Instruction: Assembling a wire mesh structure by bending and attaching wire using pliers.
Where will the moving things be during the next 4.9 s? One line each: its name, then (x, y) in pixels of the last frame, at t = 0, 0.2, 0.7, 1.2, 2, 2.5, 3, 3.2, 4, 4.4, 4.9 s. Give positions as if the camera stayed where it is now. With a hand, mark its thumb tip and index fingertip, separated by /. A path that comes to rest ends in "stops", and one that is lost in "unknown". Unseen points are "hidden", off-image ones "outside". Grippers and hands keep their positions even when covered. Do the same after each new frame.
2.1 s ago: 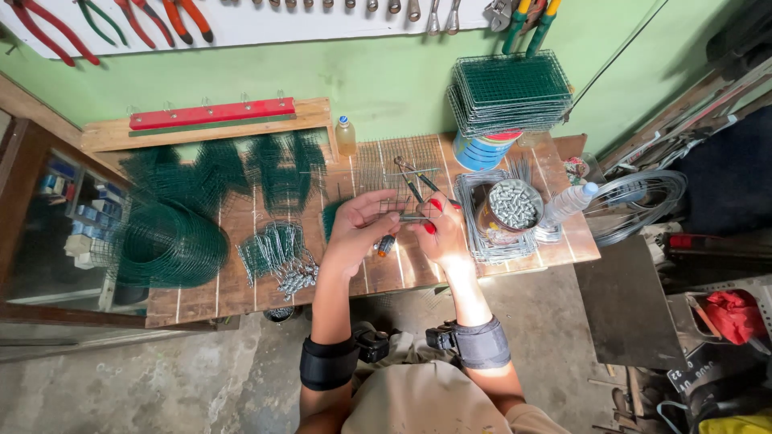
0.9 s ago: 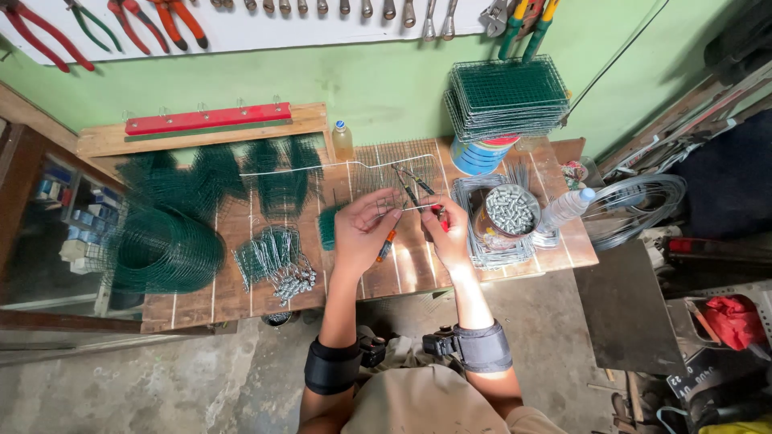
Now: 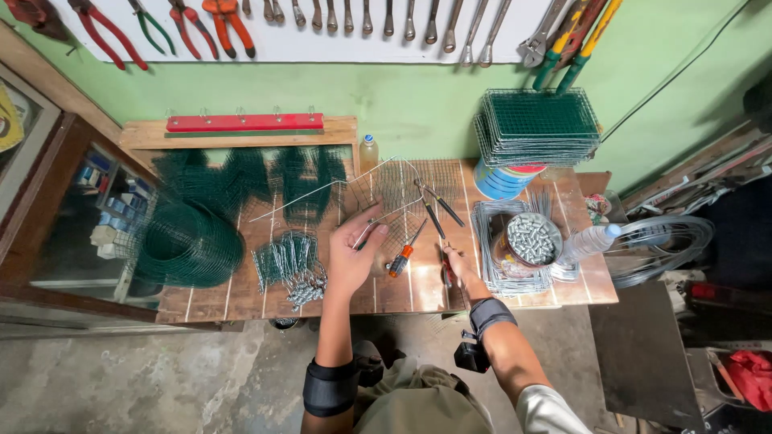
bent wire frame with small mesh panel: (376, 203) (372, 202) (397, 178) (394, 159) (356, 160) (351, 160) (339, 163) (345, 162) (334, 166) (330, 169) (328, 170)
left hand: (383, 229)/(380, 206) (379, 226)/(377, 206) (393, 210)/(396, 186) (374, 192)/(373, 174) (326, 180)/(320, 181) (325, 184)/(318, 181) (315, 185)/(309, 181) (319, 188)/(316, 172) (318, 189)/(313, 180) (312, 185)/(299, 173) (305, 187)/(298, 174)
right hand: (445, 246)/(443, 258) (448, 249)/(445, 252) (452, 179)/(430, 161) (418, 171)/(427, 149) (367, 172)/(377, 151) (362, 169)/(372, 151) (352, 174)/(361, 157) (355, 174)/(365, 159) (348, 180)/(356, 164) (342, 183)/(351, 168) (343, 184)/(351, 172)

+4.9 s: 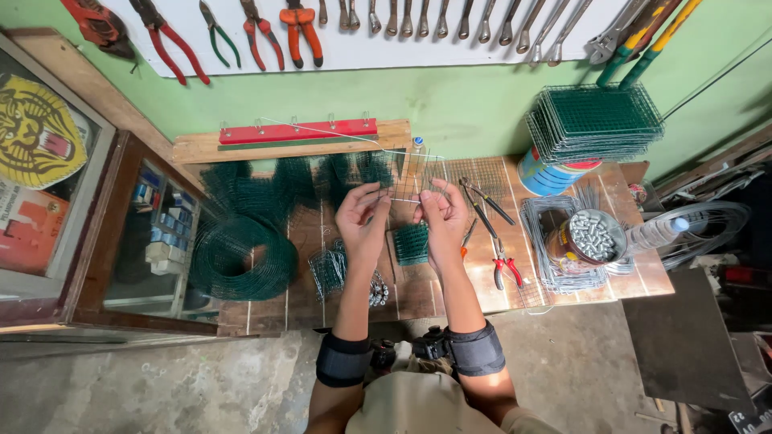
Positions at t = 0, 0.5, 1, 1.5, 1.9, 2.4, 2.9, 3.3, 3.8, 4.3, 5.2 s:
left hand: (386, 199)/(378, 185) (387, 199)/(372, 179) (408, 215)/(400, 185) (398, 218)/(388, 185) (395, 212)/(386, 198) (403, 209)/(393, 189) (400, 207)/(393, 193) (402, 207)/(398, 196) (396, 203)/(390, 187) (407, 209)/(402, 192) (401, 224)/(411, 201)
right hand: (425, 195)/(430, 181) (425, 197)/(429, 186) (426, 197)/(431, 187) (415, 202)/(424, 185) (409, 209)/(420, 188) (424, 209)/(445, 178) (411, 219)/(441, 188) (413, 207)/(443, 181) (410, 205)/(435, 177) (419, 204)/(442, 181) (423, 208)/(425, 185)

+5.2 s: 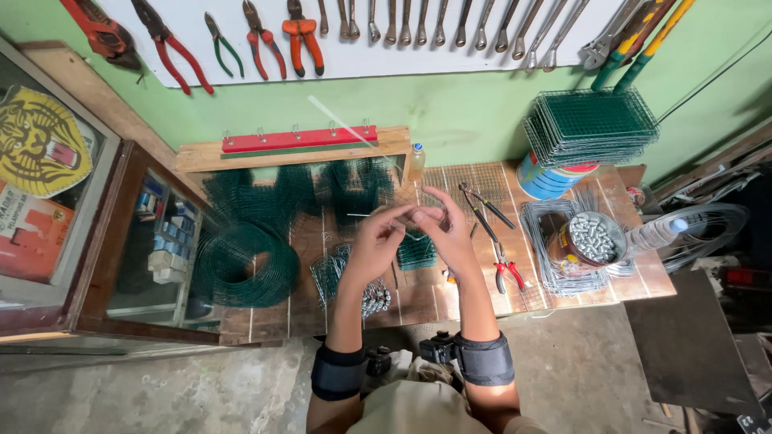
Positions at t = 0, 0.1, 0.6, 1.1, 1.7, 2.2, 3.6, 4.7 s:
bent wire frame with small mesh panel: (404, 195) (406, 202) (408, 219) (413, 186) (407, 187) (405, 187) (405, 190) (394, 189)
left hand: (402, 227)/(412, 205) (397, 232)/(412, 213) (383, 218)/(388, 215) (401, 214)/(399, 190) (398, 219)/(395, 194) (396, 209)/(384, 182) (394, 208)/(387, 191) (393, 210)/(386, 191)
right hand: (424, 211)/(425, 189) (421, 216)/(429, 186) (444, 209)/(434, 192) (450, 198)/(445, 180) (443, 197)/(440, 179) (440, 203)/(437, 187) (441, 204)/(437, 190) (431, 203)/(427, 185)

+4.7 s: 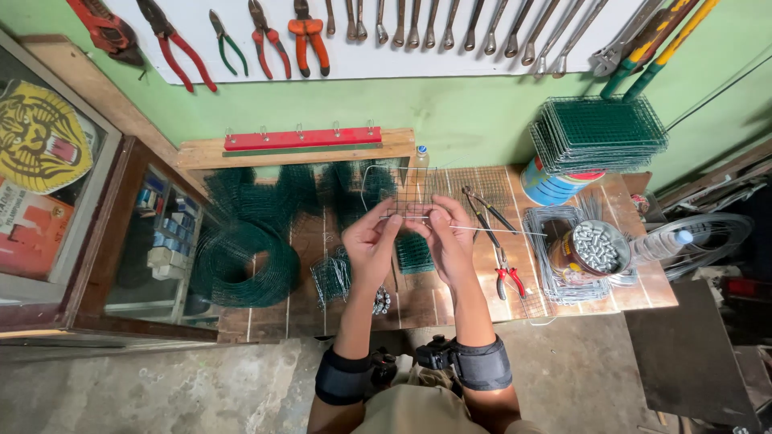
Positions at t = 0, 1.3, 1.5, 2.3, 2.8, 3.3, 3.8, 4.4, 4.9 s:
left hand: (398, 219)/(392, 200) (397, 218)/(391, 195) (413, 233)/(406, 197) (404, 224)/(394, 199) (400, 226)/(398, 202) (395, 223)/(391, 204) (393, 221)/(386, 198) (399, 219)/(395, 200) (405, 222)/(406, 205)
right hand: (437, 214)/(433, 195) (433, 216)/(431, 198) (435, 216)/(429, 196) (424, 224)/(429, 196) (422, 224)/(428, 195) (415, 224)/(419, 199) (409, 230)/(419, 198) (411, 231)/(432, 199) (418, 217)/(442, 210)

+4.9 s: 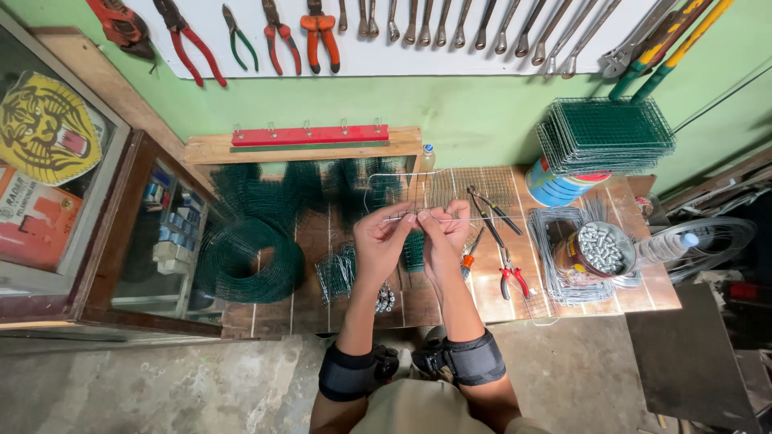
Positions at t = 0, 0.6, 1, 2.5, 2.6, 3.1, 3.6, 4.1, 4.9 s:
bent wire frame with small mesh panel: (402, 199) (396, 197) (390, 195) (400, 231) (403, 230) (424, 213) (453, 217) (471, 233) (476, 248)
orange-handled screwdriver: (468, 259) (468, 259) (468, 259) (468, 259) (468, 259) (462, 252) (518, 261) (599, 242) (656, 272)
left hand: (411, 218)/(412, 202) (404, 218)/(397, 194) (398, 215)/(388, 192) (396, 216)/(406, 222) (406, 219)/(413, 222) (425, 210)/(422, 186) (451, 207)/(449, 185) (475, 219)/(477, 201) (479, 233)/(483, 217)
right hand: (424, 214)/(448, 207) (427, 212)/(438, 195) (436, 208)/(432, 192) (462, 218)/(462, 203) (456, 232)/(460, 227) (438, 278)/(447, 266) (499, 277)/(498, 270) (551, 260)/(535, 246) (583, 266)/(554, 259)

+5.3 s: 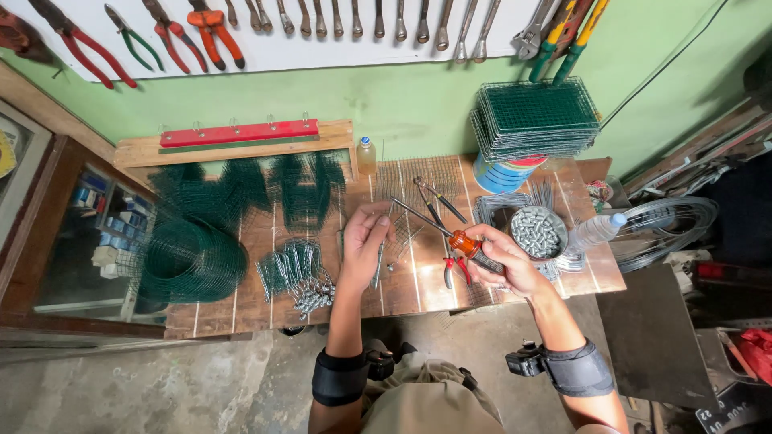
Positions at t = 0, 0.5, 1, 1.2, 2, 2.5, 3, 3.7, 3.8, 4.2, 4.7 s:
bent wire frame with small mesh panel: (381, 235) (384, 239) (386, 248) (385, 249) (387, 250) (387, 249) (394, 250) (401, 251) (402, 253) (397, 265) (396, 265)
orange-handled screwdriver: (460, 241) (466, 251) (469, 250) (469, 249) (470, 252) (465, 249) (471, 253) (473, 260) (476, 258) (478, 254) (473, 237)
left hand: (386, 221)/(390, 207) (390, 227)/(398, 214) (392, 237)/(402, 225) (392, 237)/(402, 224) (397, 234)/(406, 224) (395, 230)/(402, 222) (403, 229)/(408, 224) (414, 228)/(421, 221) (411, 232)/(419, 218) (411, 244)/(415, 238) (414, 244)/(415, 240)
right hand: (488, 244)/(464, 239) (490, 259)/(458, 239) (483, 253)/(458, 239) (479, 255)/(458, 236) (479, 257)/(457, 238) (466, 259)/(455, 236) (469, 263)/(452, 233) (471, 271)/(450, 238) (474, 268)/(451, 238) (482, 257)/(454, 237) (472, 246)/(457, 231)

